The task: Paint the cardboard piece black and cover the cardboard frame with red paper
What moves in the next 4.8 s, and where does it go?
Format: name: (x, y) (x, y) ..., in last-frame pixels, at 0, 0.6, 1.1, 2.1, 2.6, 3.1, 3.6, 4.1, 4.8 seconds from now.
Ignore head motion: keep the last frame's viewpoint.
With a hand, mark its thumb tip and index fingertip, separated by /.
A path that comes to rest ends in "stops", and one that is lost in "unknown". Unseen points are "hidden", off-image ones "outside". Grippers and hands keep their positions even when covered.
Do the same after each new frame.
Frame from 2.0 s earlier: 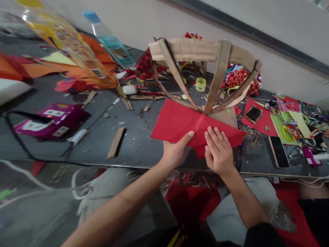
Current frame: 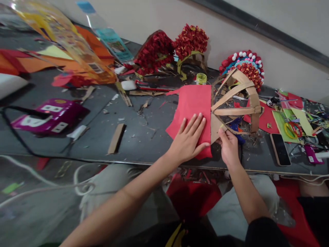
red paper sheet: (194, 117) (202, 102) (193, 124) (181, 113) (196, 121) (204, 131) (171, 109) (185, 119) (209, 141)
cardboard strip frame: (236, 106) (252, 100) (240, 94) (215, 63) (239, 91) (254, 110) (193, 44) (227, 69) (266, 118)
left hand: (210, 145)/(207, 120) (184, 117)/(183, 112) (185, 125)/(188, 123) (188, 116)/(177, 108) (205, 134)/(201, 127) (209, 148)/(205, 140) (183, 116)/(170, 108) (198, 131)/(194, 127) (216, 158)/(218, 142)
right hand: (219, 129)/(215, 130) (232, 127)/(226, 127) (231, 128)/(224, 124) (221, 131)/(219, 130) (206, 150)/(199, 136) (199, 158)/(189, 143) (207, 144)/(201, 130) (207, 146)/(202, 130) (207, 155)/(198, 138)

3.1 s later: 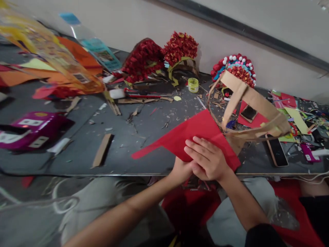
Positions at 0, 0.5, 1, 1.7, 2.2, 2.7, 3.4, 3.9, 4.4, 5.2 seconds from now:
red paper sheet: (195, 136) (159, 115) (175, 124) (200, 146) (182, 129) (149, 114) (175, 123) (177, 123) (174, 123) (173, 121)
cardboard strip frame: (246, 111) (177, 49) (214, 72) (257, 119) (235, 88) (167, 39) (219, 69) (223, 77) stops
left hand: (202, 154)/(198, 145) (172, 122)/(158, 114) (189, 136)/(185, 133) (209, 164)/(211, 146) (195, 146)/(192, 133) (169, 120)/(157, 117) (184, 130)/(175, 125) (182, 128)/(174, 123) stops
right hand: (190, 165)/(180, 150) (200, 150)/(193, 135) (200, 151)/(193, 135) (199, 162)/(187, 144) (197, 156)/(186, 143) (207, 144)/(202, 129) (235, 129)/(231, 128) (229, 134)/(225, 131) (222, 139)/(225, 127) (222, 138)/(225, 128)

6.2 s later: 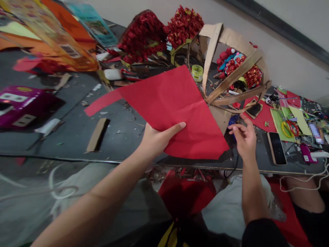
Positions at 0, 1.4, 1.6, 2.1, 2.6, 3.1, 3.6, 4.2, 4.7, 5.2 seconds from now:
cardboard strip frame: hidden (236, 78) (237, 78) (236, 75) (236, 73) (237, 70) (233, 70) (231, 72) (230, 72) (230, 75)
right hand: (234, 127)/(237, 115) (223, 132)/(219, 132) (229, 130)/(226, 131) (238, 126)/(245, 120) (219, 134)/(218, 127) (225, 135)/(219, 127) (223, 133)/(223, 132) (230, 130)/(227, 133) (232, 129)/(229, 127) (230, 129)/(227, 136)

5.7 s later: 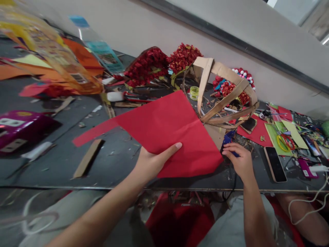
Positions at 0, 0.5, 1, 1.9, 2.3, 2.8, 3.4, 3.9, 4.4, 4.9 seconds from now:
red paper sheet: (174, 133) (173, 134) (173, 135) (172, 135) (173, 136) (176, 138) (176, 136) (176, 136) (189, 143) (175, 134)
cardboard strip frame: (224, 96) (224, 97) (223, 97) (223, 97) (224, 98) (228, 102) (227, 95) (225, 98) (220, 111) (192, 96)
left hand: (180, 140)/(173, 134) (179, 141)/(168, 137) (178, 142)/(168, 137) (178, 142)/(170, 136) (179, 143)/(170, 138) (182, 147)/(170, 143) (181, 145)/(173, 138) (182, 144)/(174, 137) (191, 145)/(186, 139) (178, 136)/(174, 133)
right hand: (223, 150)/(222, 151) (224, 149)/(221, 150) (222, 152)/(221, 153) (229, 147)/(225, 149) (223, 151)/(221, 151) (224, 150)/(222, 154) (230, 147)/(228, 151) (230, 146)/(226, 146) (222, 148)/(220, 149) (227, 143)/(225, 149)

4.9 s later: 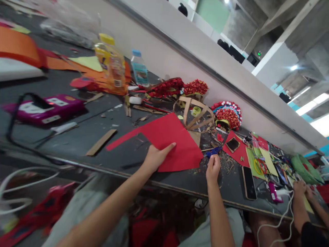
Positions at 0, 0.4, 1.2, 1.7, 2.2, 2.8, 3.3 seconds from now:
red paper sheet: (172, 141) (178, 141) (180, 140) (182, 140) (176, 145) (173, 140) (172, 140)
cardboard strip frame: (194, 115) (197, 117) (199, 119) (200, 122) (190, 122) stops
left hand: (175, 142)/(171, 140) (179, 142)/(178, 140) (180, 141)/(180, 137) (179, 140)/(170, 128) (180, 144)/(172, 127) (187, 145)/(179, 131) (187, 145)/(179, 131)
right hand: (212, 156)/(209, 162) (211, 154)/(211, 155) (208, 153)/(207, 155) (209, 152)/(208, 152) (212, 153)/(211, 149) stops

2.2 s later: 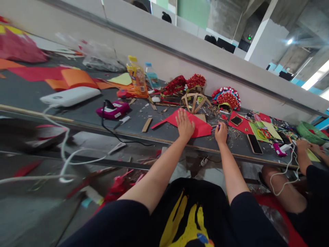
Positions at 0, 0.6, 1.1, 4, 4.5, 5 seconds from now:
red paper sheet: (190, 123) (187, 123) (186, 122) (192, 128) (195, 138) (197, 131)
cardboard strip frame: (196, 104) (196, 105) (196, 105) (209, 112) (209, 119) (211, 117)
left hand: (192, 122)/(184, 111) (198, 124)/(189, 116) (198, 124)/(189, 116) (180, 110)/(187, 110) (182, 124)/(186, 120) (173, 116)/(182, 120)

